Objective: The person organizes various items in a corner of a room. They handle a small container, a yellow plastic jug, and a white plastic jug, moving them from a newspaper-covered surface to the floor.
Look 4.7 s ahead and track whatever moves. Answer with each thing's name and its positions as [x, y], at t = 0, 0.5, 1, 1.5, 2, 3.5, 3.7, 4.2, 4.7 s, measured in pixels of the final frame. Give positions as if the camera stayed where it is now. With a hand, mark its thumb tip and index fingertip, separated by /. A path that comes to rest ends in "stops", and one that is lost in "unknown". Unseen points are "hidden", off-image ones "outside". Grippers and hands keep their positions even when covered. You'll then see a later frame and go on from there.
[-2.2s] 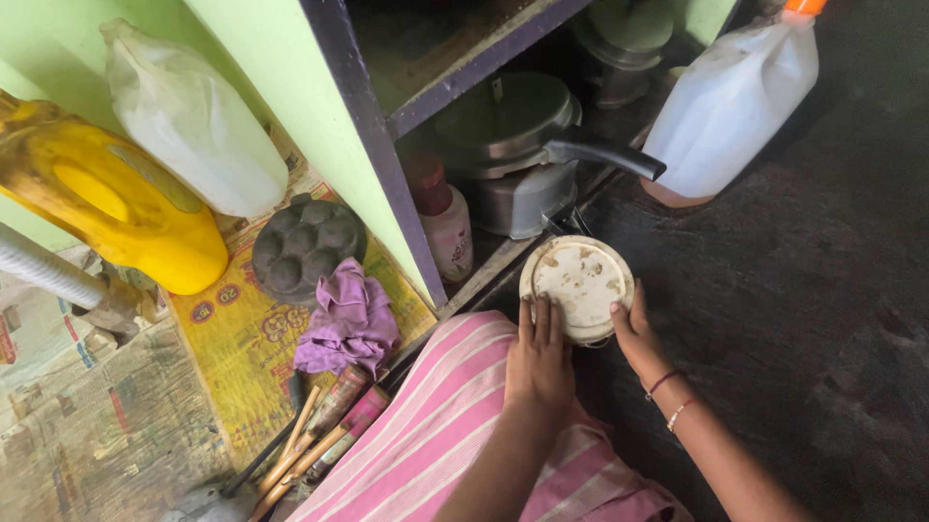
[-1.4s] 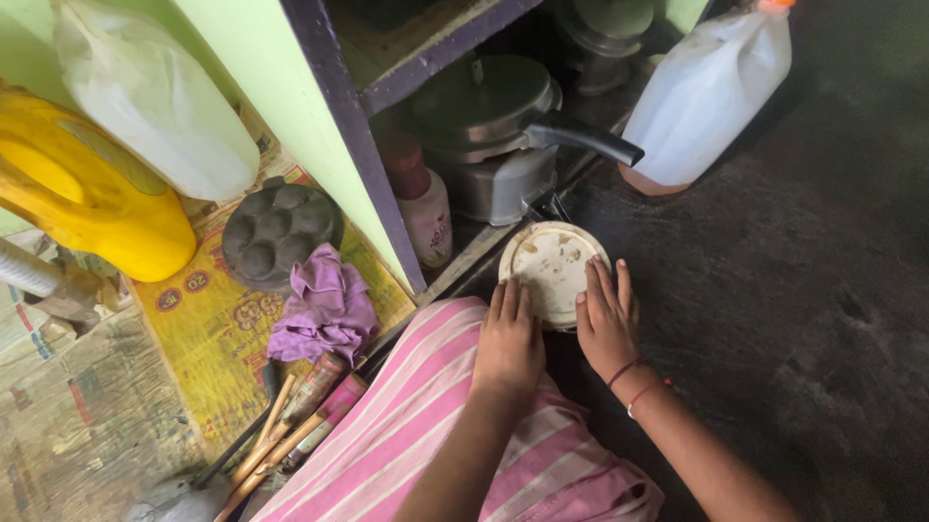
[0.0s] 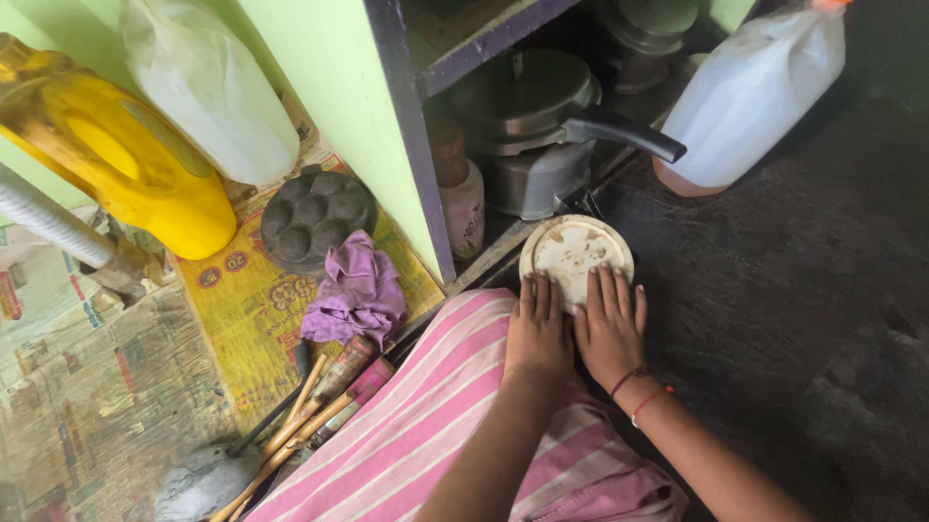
left hand: [569, 318]/[554, 277] [495, 323]/[463, 286] [345, 342]/[318, 298] [264, 366]/[220, 321] [207, 394]/[156, 350] [150, 331]/[88, 292] [137, 313]/[69, 272] [125, 280]/[62, 233] [145, 248]/[76, 211]
right hand: [579, 310]/[594, 271] [556, 292]/[550, 263] [482, 291]/[472, 266] [408, 290]/[392, 267] [371, 280]/[362, 265] [271, 242]/[258, 223] [260, 218]/[244, 196] [218, 157]/[202, 133] [222, 123]/[208, 105]

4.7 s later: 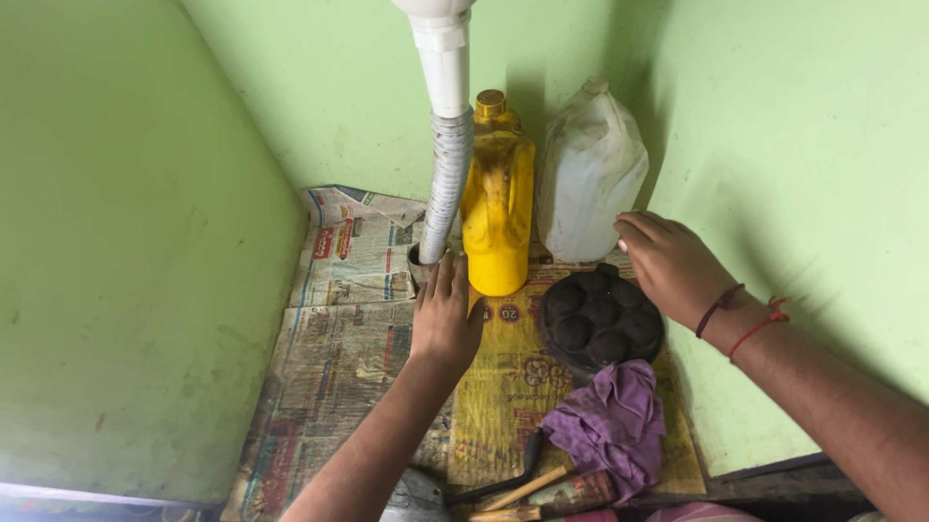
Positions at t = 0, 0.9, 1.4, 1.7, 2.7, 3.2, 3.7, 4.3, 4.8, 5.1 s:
yellow plastic oil jug: [498, 200] [499, 201] [501, 209] [510, 228] [507, 256] [509, 253] [508, 245] [511, 260] [504, 310] [482, 360]
left hand: [482, 303]/[458, 252] [515, 216]/[491, 218] [522, 226]/[494, 218] [532, 251]/[502, 238] [531, 302]/[490, 273] [531, 309]/[499, 275] [528, 311]/[505, 274] [528, 342]/[499, 302] [514, 398]/[488, 346] [503, 443]/[480, 395]
right hand: [625, 248]/[620, 227] [612, 278]/[612, 265] [611, 282]/[611, 270] [608, 285]/[611, 272] [586, 298]/[583, 287] [532, 291]/[535, 306] [501, 280]/[513, 301] [506, 331]/[508, 320] [495, 393]/[506, 373] [486, 437]/[490, 412]

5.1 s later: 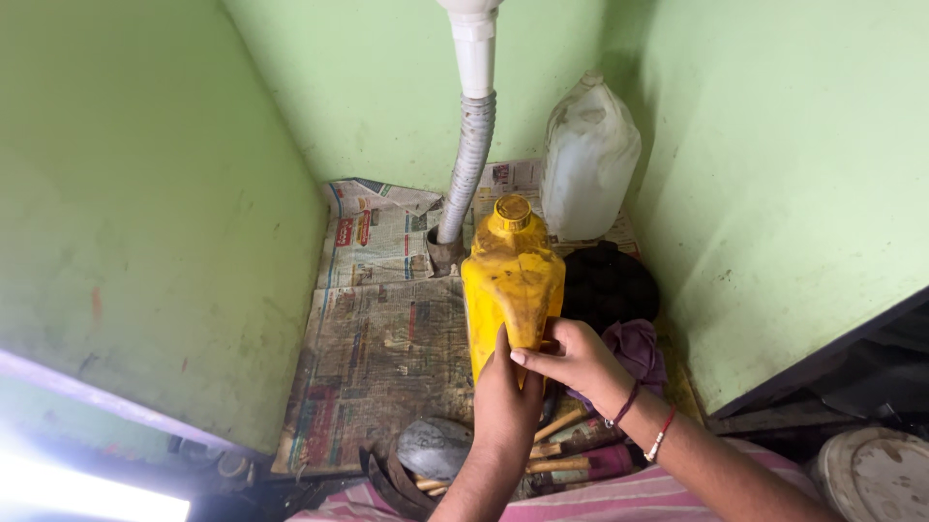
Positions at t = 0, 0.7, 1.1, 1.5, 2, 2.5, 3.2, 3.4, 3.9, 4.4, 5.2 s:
yellow plastic oil jug: [514, 290] [545, 317] [579, 331] [588, 328] [591, 330] [595, 330] [583, 319] [582, 319] [593, 348] [632, 390] [737, 452]
left hand: [532, 359]/[510, 323] [576, 385]/[553, 337] [626, 415]/[606, 356] [591, 390]/[577, 351] [481, 356]/[489, 360] [478, 355]/[497, 371] [448, 335]/[465, 347] [439, 336]/[454, 343] [433, 363]/[453, 366] [465, 394]/[471, 392] [554, 444]/[553, 433]
right hand: [517, 356]/[518, 340] [662, 321]/[643, 305] [685, 320]/[660, 314] [697, 326]/[671, 319] [712, 329]/[684, 321] [714, 323]/[675, 327] [723, 323]/[678, 323] [730, 326]/[681, 322] [762, 367]/[705, 350] [815, 425]/[747, 400] outside/[873, 472]

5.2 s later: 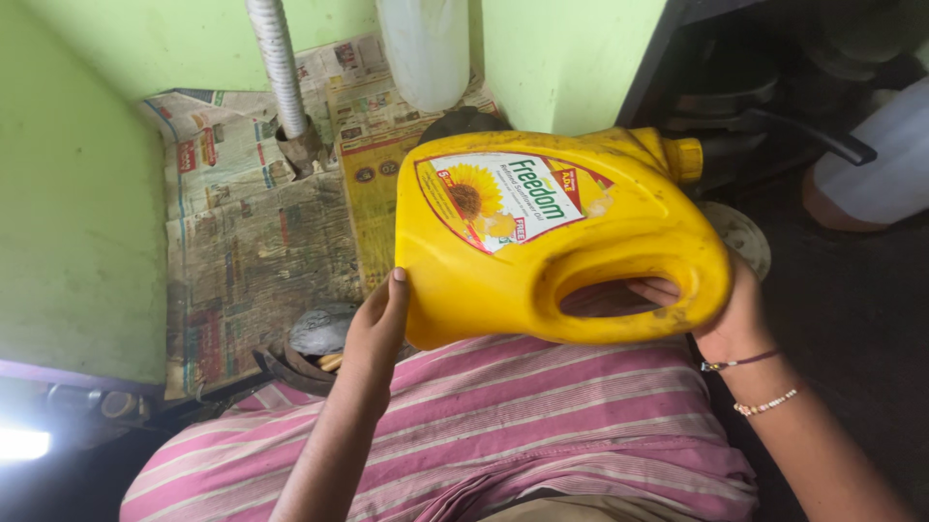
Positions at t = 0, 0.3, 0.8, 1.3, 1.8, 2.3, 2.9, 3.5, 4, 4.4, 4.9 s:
yellow plastic oil jug: [555, 238] [603, 245] [680, 249] [749, 259] [767, 255] [762, 255] [761, 248] [778, 243] [887, 252] [886, 272] [893, 254]
left hand: [397, 274]/[410, 275] [449, 274]/[456, 268] [526, 266]/[523, 254] [594, 267]/[584, 253] [612, 250]/[606, 239] [594, 243]/[592, 239] [599, 247]/[594, 240] [620, 250]/[607, 235] [667, 247]/[657, 239] [671, 273]/[658, 257] [656, 269]/[650, 248]
right hand: [718, 234]/[662, 225] [770, 247]/[707, 237] [856, 261]/[789, 248] outside/[856, 267] outside/[872, 257] outside/[881, 292] outside/[870, 300] outside/[911, 275] outside outside outside

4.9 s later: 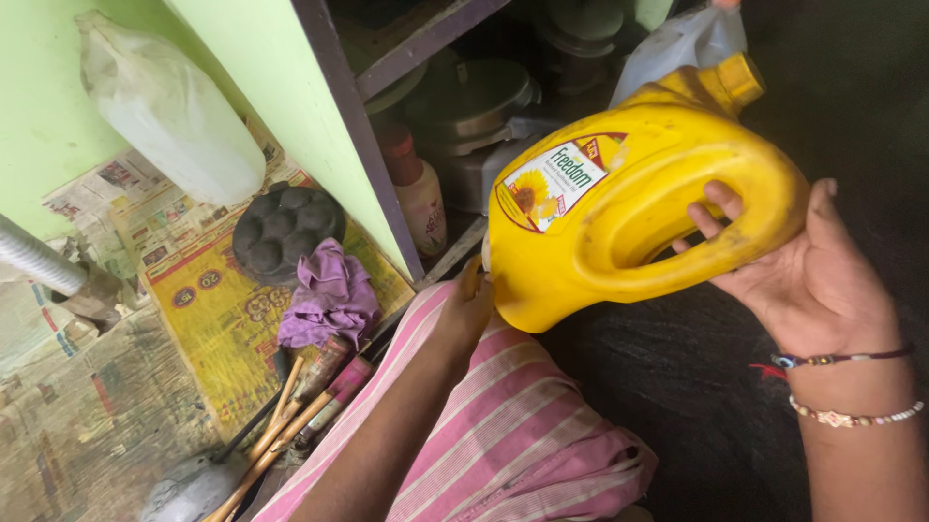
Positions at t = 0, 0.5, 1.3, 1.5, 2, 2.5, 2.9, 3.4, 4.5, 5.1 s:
yellow plastic oil jug: [643, 203] [623, 201] [690, 218] [695, 223] [685, 233] [659, 233] [651, 246] stops
left hand: [490, 277]/[483, 257] [441, 253]/[424, 206] [446, 247]/[432, 190] [452, 240]/[443, 183] [462, 226]/[455, 145] [461, 221]/[451, 139] [457, 227]/[451, 145] [453, 239]/[446, 162] [466, 248]/[456, 173] [416, 251]/[383, 175]
right hand: [834, 176]/[746, 169] [789, 173]/[700, 167] [843, 175]/[832, 143] [817, 174]/[817, 144] [765, 204]/[783, 180] [715, 217]/[733, 188] [698, 227]/[719, 199] [691, 240]/[716, 214] [728, 182]/[703, 154] [594, 169]/[566, 164]

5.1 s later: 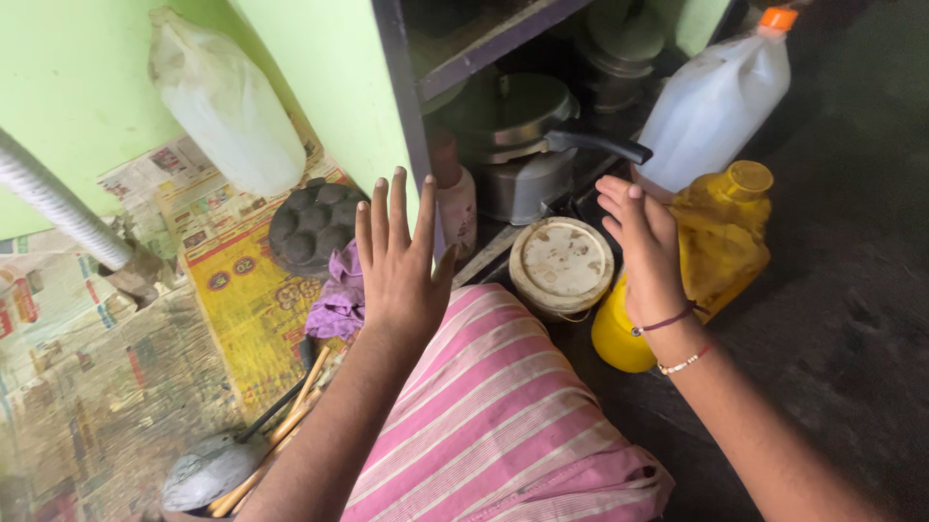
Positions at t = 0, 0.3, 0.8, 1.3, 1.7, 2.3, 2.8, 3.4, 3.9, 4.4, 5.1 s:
left hand: [450, 255]/[426, 180] [410, 256]/[375, 189] [327, 282]/[275, 229] [273, 313]/[207, 257] [238, 334]/[161, 285] [182, 338]/[95, 290] [173, 318]/[92, 269] [175, 305]/[109, 249] [166, 280]/[102, 225] [162, 284]/[104, 226] [195, 234]/[146, 181]
right hand: [634, 188]/[604, 181] [576, 191]/[551, 184] [487, 210]/[468, 206] [430, 220]/[413, 216] [407, 216]/[393, 217] [388, 208]/[377, 205] [363, 206]/[356, 196] [329, 202]/[317, 187] [297, 177]/[286, 159] [271, 93]/[266, 92] [258, 69]/[248, 61]

